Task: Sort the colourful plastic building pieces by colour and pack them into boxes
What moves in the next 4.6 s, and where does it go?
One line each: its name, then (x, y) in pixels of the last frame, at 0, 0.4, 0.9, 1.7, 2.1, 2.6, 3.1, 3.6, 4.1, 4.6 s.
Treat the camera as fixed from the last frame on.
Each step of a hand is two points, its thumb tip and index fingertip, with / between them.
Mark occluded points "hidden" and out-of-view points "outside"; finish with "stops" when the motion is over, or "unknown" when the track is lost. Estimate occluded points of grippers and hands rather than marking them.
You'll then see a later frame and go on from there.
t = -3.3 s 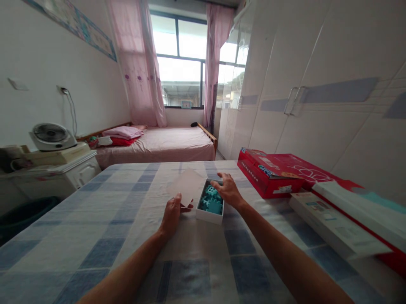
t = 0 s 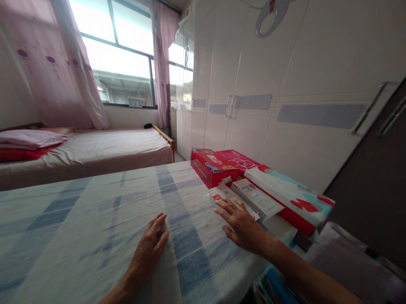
small white box base: (218, 209) (247, 215) (217, 215) stops
right hand: (227, 226)/(214, 212) (226, 209)/(218, 201) (170, 207)/(163, 201) (165, 218)/(156, 220) (165, 219)/(156, 220) (165, 218)/(157, 220) (166, 219)/(157, 220) (166, 218)/(157, 219) (167, 218)/(158, 217) (205, 202)/(206, 184)

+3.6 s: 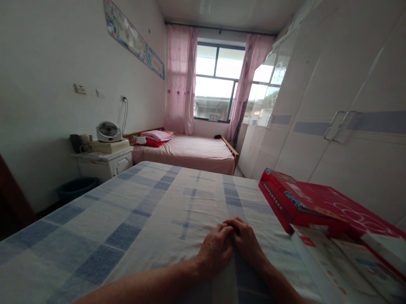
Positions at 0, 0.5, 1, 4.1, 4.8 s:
small white box base: (316, 270) (316, 270) (316, 270) (245, 266) (181, 224)
white lid with red label: (330, 264) (330, 264) (330, 264) (256, 252) (198, 214)
left hand: (229, 249)/(238, 232) (230, 247)/(238, 231) (228, 246)/(235, 233) (200, 221)/(203, 212) (188, 217)/(208, 221)
right hand: (232, 231)/(223, 227) (232, 231)/(223, 225) (284, 243)/(289, 220) (263, 288)/(268, 260) (200, 234)/(204, 228)

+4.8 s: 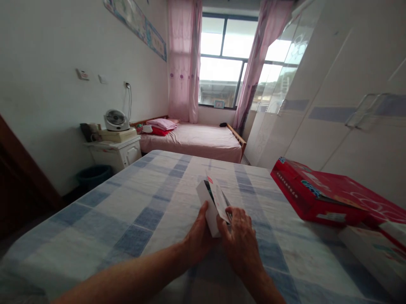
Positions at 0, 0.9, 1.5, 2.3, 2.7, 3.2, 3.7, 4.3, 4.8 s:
small white box base: (210, 209) (137, 188) (143, 173) (200, 209) (209, 203) (199, 179) (184, 172) (170, 166) (170, 166)
white lid with red label: (219, 200) (229, 192) (225, 195) (209, 196) (215, 195) (198, 168) (184, 164) (171, 159) (171, 159)
white phone box base: (371, 262) (371, 262) (371, 262) (371, 262) (371, 262) (371, 262) (371, 262) (371, 262) (390, 272)
white lid with printed picture: (381, 253) (381, 253) (381, 253) (381, 253) (381, 253) (381, 253) (381, 253) (381, 253) (405, 263)
left hand: (209, 203)/(227, 206) (137, 183)/(137, 186) (142, 184)/(131, 164) (200, 191)/(212, 193) (206, 189)/(213, 190) (204, 199)/(207, 201) (211, 212)/(211, 217) (217, 215)/(219, 215) (220, 216)/(219, 216)
right hand: (223, 218)/(225, 213) (238, 202)/(235, 212) (234, 204)/(229, 214) (213, 229)/(202, 206) (230, 205)/(230, 194) (207, 172)/(205, 174) unknown

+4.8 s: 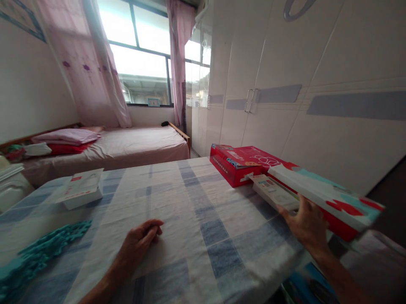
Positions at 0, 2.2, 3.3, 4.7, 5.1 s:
white phone box base: (273, 198) hidden (135, 248) outside outside
white lid with printed picture: (276, 190) hidden (149, 216) (128, 229) (131, 230)
lime green plastic building pieces: hidden hidden (178, 212) (27, 256) (32, 250)
left hand: (160, 227)/(163, 226) (159, 229)/(164, 228) (149, 215)/(174, 211) (4, 246)/(4, 233) outside

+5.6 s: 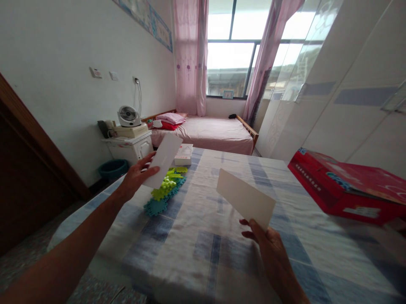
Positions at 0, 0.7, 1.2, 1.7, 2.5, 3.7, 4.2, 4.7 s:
white phone box base: (162, 160) (179, 159) (222, 203) (232, 206) (206, 157) (205, 151) (203, 152) (202, 155)
white lid with printed picture: (245, 198) (256, 194) (236, 193) (236, 196) (207, 149) (205, 146) (203, 146) (203, 148)
left hand: (159, 167)/(155, 153) (170, 162)/(177, 159) (220, 191)/(236, 193) (222, 194)/(235, 193) (230, 213)/(236, 213) (230, 217)/(238, 217) stops
right hand: (251, 218)/(244, 219) (260, 214)/(250, 208) (258, 223)/(245, 196) (257, 216)/(249, 197) (211, 152)/(210, 155) (198, 159)/(197, 150) (206, 160)/(203, 152) (208, 163)/(211, 150)

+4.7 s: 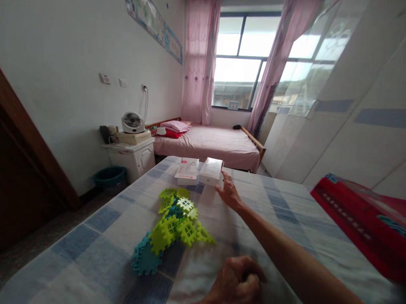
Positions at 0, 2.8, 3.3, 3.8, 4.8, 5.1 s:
white lid with red and blue pattern: hidden (323, 303) outside (393, 213) (318, 237) (318, 237)
left hand: (254, 282)/(265, 284) (213, 227)/(208, 209) (228, 235)/(215, 212) (224, 233)/(216, 213) (224, 234)/(213, 214) (226, 235)/(217, 216)
right hand: (217, 185)/(220, 170) outside unknown

